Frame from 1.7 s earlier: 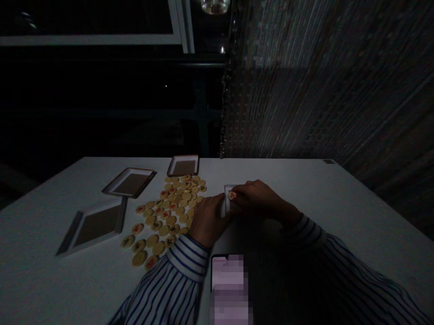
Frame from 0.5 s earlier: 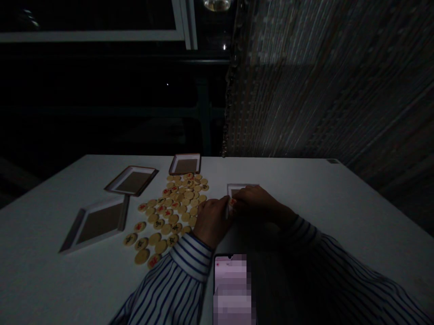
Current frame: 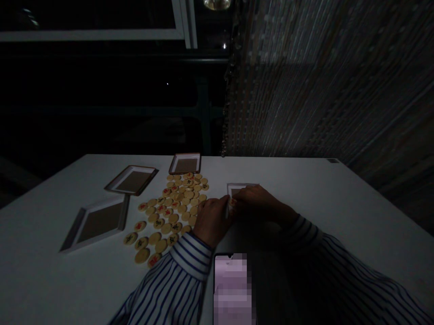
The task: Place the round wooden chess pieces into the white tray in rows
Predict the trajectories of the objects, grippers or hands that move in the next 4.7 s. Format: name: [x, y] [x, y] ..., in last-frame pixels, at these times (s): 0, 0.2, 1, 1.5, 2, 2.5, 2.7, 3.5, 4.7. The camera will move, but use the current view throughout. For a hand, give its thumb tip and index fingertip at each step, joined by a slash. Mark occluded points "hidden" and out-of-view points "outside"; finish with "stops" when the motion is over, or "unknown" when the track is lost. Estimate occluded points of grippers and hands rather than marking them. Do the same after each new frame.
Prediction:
left hand: [234, 211]/[232, 198] [234, 211]/[231, 197] [234, 212]/[231, 198] [234, 212]/[231, 198] [234, 212]/[232, 198] [234, 213]/[232, 198] [234, 212]/[232, 198] [234, 214]/[231, 198] [231, 205]/[224, 192]
right hand: [236, 204]/[241, 204] [236, 203]/[240, 205] [237, 204]/[241, 207] [236, 204]/[241, 206] [236, 205]/[240, 207] [237, 204]/[239, 205] [241, 197]/[242, 197] [259, 193]/[260, 192] [257, 186]/[260, 188]

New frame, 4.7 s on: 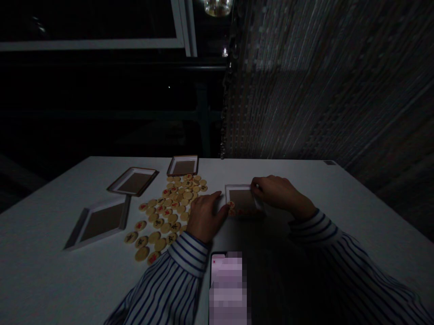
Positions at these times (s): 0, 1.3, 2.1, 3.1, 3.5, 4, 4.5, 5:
left hand: [228, 205]/[222, 193] [185, 193]/[182, 185] [146, 193]/[148, 187] [149, 195]/[149, 188] [164, 206]/[166, 200] [161, 206]/[166, 202] stops
right hand: [254, 187]/[257, 189] [248, 184]/[244, 183] [241, 191]/[236, 187] [205, 199]/[203, 199] [191, 200]/[192, 202] [175, 206]/[178, 204] stops

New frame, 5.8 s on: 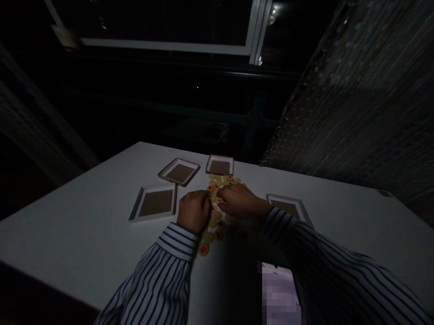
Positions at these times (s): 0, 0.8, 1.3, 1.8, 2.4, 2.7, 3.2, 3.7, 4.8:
round wooden chess piece with red character: [220, 200] [225, 197] [227, 198] [229, 199] [243, 204] [257, 205] [270, 205] [278, 205] [277, 205]
left hand: [208, 199]/[210, 194] [219, 197]/[216, 192] [226, 200]/[222, 196] [227, 200]/[225, 197] [242, 204]/[240, 200] [255, 205]/[252, 201] [270, 206]/[267, 202] [279, 205]/[275, 201] [278, 204]/[274, 201]
right hand: [220, 203]/[221, 201] [224, 201]/[223, 195] [227, 203]/[228, 197] [234, 204]/[231, 197] [256, 202]/[247, 194] [268, 203]/[258, 197] [278, 205]/[266, 201] [284, 204]/[274, 202] [281, 209]/[273, 202]

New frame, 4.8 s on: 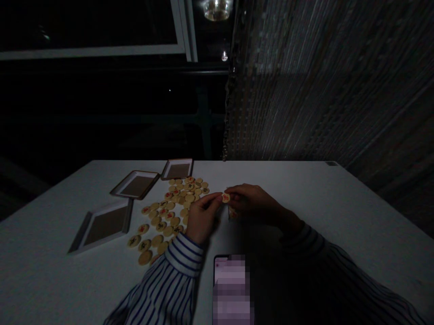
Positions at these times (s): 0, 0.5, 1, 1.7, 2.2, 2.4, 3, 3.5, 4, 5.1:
round wooden chess piece with red character: [226, 198] [227, 198] [228, 198] [238, 196] [241, 200] [240, 202] [240, 205] stops
left hand: [224, 197]/[224, 195] [225, 198]/[226, 194] [225, 200]/[226, 195] [233, 216]/[230, 204] stops
right hand: [229, 201]/[223, 195] [228, 202]/[225, 196] [229, 203]/[226, 197] [239, 198]/[240, 198] [241, 201]/[245, 204] [241, 206]/[244, 206] [242, 207]/[247, 208] [244, 208]/[248, 211] [243, 211]/[249, 212] [245, 207]/[245, 206]

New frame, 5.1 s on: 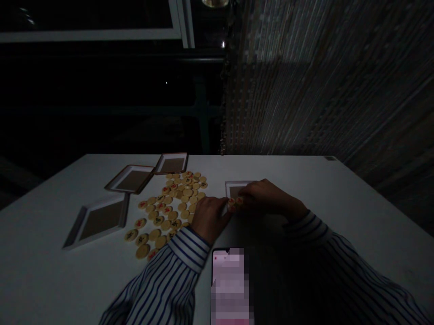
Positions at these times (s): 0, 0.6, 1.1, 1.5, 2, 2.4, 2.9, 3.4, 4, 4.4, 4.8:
left hand: [231, 211]/[230, 201] [228, 207]/[227, 197] [212, 202]/[210, 194] [183, 195]/[179, 189] [169, 186]/[170, 182] [169, 194]/[173, 187] [172, 195]/[174, 187] [183, 191]/[183, 183] [192, 199]/[194, 191] stops
right hand: [244, 201]/[244, 200] [243, 195]/[240, 193] [240, 194]/[236, 192] [237, 200]/[230, 197] [231, 187]/[226, 183] [209, 191]/[206, 188] [209, 203]/[208, 197] [212, 196]/[210, 194] [212, 204]/[209, 200] stops

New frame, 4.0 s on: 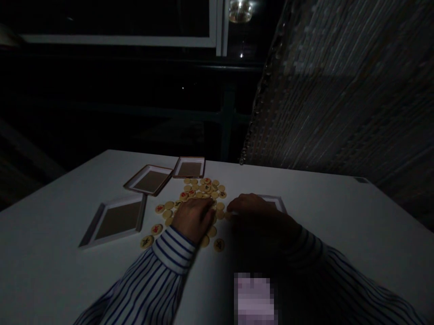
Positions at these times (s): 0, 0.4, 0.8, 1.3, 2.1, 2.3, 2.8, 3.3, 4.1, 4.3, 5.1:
round wooden chess piece with black character: [229, 216] [229, 216] [228, 216] [223, 210] [223, 207] [223, 207] [221, 208] [224, 207] [230, 211] [230, 213] hidden
left hand: [213, 210]/[214, 201] [214, 210]/[216, 201] [214, 211]/[217, 203] [217, 212]/[220, 203] [220, 210]/[221, 206] [220, 210]/[222, 206] [219, 208]/[219, 204] [218, 208]/[218, 204] [195, 194]/[195, 190] [192, 192]/[192, 189] [176, 197]/[179, 191]
right hand: [233, 217]/[229, 212] [235, 219]/[227, 215] [233, 218]/[230, 216] [229, 211]/[223, 209] [227, 207]/[223, 209] [228, 206]/[222, 207] [226, 212]/[219, 203] [225, 213]/[220, 205] [231, 213]/[232, 212] [231, 214]/[233, 214] [222, 207]/[220, 201]

